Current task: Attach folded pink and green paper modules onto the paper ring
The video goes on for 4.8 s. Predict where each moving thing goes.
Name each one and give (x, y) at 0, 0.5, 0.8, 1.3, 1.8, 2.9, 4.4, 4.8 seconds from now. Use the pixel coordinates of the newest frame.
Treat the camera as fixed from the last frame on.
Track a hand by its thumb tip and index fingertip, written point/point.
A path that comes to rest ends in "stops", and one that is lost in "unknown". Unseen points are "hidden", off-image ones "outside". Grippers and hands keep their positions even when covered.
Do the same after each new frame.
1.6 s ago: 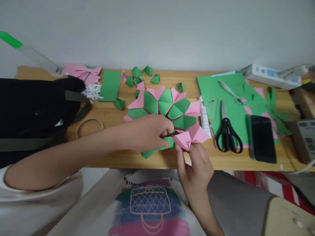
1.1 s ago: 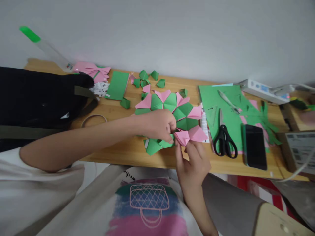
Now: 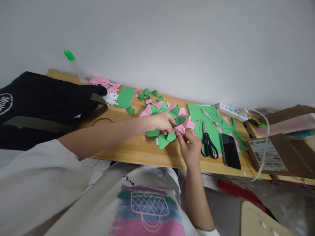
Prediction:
folded pink paper module: (180, 129) (186, 135) (186, 137) (185, 137) (183, 143) (183, 143) (185, 140) (185, 139)
left hand: (174, 134)/(178, 130) (170, 145)/(172, 138) (170, 142)/(170, 144) (173, 145)/(170, 146) (170, 147)/(165, 151) (169, 147)/(164, 152) (167, 143)/(171, 146) (168, 143)/(172, 147)
right hand: (177, 132)/(178, 138) (182, 138)/(183, 136) (185, 150)/(186, 151) (176, 146)/(174, 151) (171, 152)/(169, 155) (172, 154)/(170, 153) (174, 149)/(172, 150) (175, 149)/(173, 150)

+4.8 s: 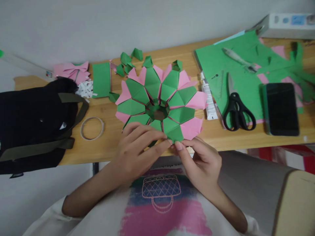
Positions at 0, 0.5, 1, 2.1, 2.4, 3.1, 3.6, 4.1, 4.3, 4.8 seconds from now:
green and pink paper ring: (160, 105) (160, 105) (160, 105) (158, 102) (161, 105) (156, 111) (156, 111) (156, 113) (155, 113) (156, 116)
folded pink paper module: (191, 128) (191, 129) (191, 128) (191, 129) (200, 122) (198, 122) (198, 122) (197, 122) (198, 123) (197, 125)
left hand: (162, 143)/(171, 146) (163, 142)/(168, 144) (167, 144)/(170, 144) (176, 138)/(169, 143) (160, 139)/(160, 144) (87, 78)/(85, 73) (106, 83)/(102, 77) unknown
right hand: (177, 145)/(173, 148) (176, 145)/(173, 147) (178, 144)/(174, 146) (179, 144)/(175, 147) (186, 138)/(184, 142) (186, 139)/(186, 140) stops

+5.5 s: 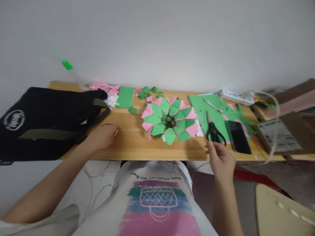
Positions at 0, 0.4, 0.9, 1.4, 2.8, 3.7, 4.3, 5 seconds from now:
thin tape roll: (115, 134) (119, 138) (125, 127) (135, 102) (133, 129) (116, 131) (111, 131) (111, 131)
black-handled scissors: (213, 130) (212, 131) (250, 122) (213, 122) (204, 121) (218, 137) stops
small white piece of tape: hidden hidden hidden hidden hidden (129, 111) (174, 124) (128, 98)
right hand: (209, 142)/(207, 144) (213, 139)/(216, 140) (244, 128)/(238, 129) (218, 147)/(202, 122) (206, 127)/(216, 132) (215, 140)/(216, 140) (189, 137)/(187, 132) (198, 139)/(196, 131)

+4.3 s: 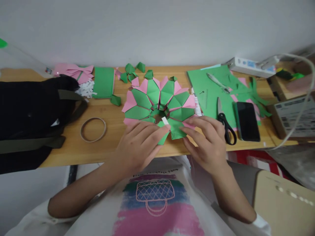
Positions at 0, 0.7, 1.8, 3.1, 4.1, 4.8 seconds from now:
folded pink paper module: (135, 82) (135, 82) (115, 68) (157, 154) (156, 175) (155, 161)
small white piece of tape: (165, 121) (97, 87) hidden hidden (151, 144) (150, 134)
left hand: (161, 141)/(169, 129) (107, 105)/(107, 91) (108, 62)/(106, 26) (144, 159)/(141, 131) (157, 175)/(158, 143) (153, 155)/(154, 140)
right hand: (185, 134)/(182, 130) (197, 137)/(194, 128) (219, 118)/(220, 109) (158, 160)/(156, 165) (154, 168)/(158, 167) (187, 143)/(186, 139)

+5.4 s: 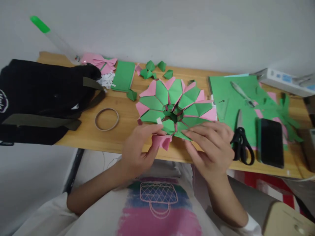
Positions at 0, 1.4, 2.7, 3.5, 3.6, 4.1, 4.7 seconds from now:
green and pink paper ring: (174, 108) (167, 118) (167, 118) (167, 118) (167, 118) (167, 118) (169, 113)
folded pink paper module: (162, 141) (149, 184) (148, 191) (146, 189) (146, 187) (143, 161) (151, 147)
small white piece of tape: (159, 121) (132, 151) (138, 163) (141, 148) (141, 146) (143, 140) hidden
left hand: (158, 141)/(165, 129) (145, 217)/(139, 160) (143, 223)/(147, 160) (149, 215)/(148, 166) (149, 216)/(148, 167) (150, 175)/(150, 140) (156, 156)/(155, 129)
right hand: (185, 137)/(184, 135) (164, 174)/(158, 163) (168, 199)/(156, 197) (167, 201)/(152, 200) (166, 199)/(152, 196) (178, 176)/(174, 166) (176, 146)/(174, 146)

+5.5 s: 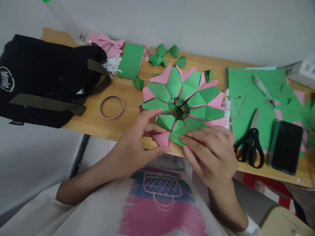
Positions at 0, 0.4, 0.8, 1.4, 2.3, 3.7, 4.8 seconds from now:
folded pink paper module: (161, 139) (159, 143) (157, 145) (158, 141) (151, 149) (159, 141) (164, 141)
small white piece of tape: hidden (155, 108) (150, 107) (149, 105) (153, 119) (158, 106) (161, 106)
left hand: (169, 150)/(164, 113) (158, 148)/(155, 109) (153, 147)/(149, 107) (164, 154)/(152, 109) (157, 158)/(157, 121) (169, 151)/(162, 109) (176, 152)/(166, 109)
right hand: (184, 142)/(182, 142) (187, 138)/(185, 137) (186, 137)/(183, 138) (168, 149)/(174, 132) (179, 147)/(178, 141) (183, 144)/(180, 143) (179, 145)/(176, 144)

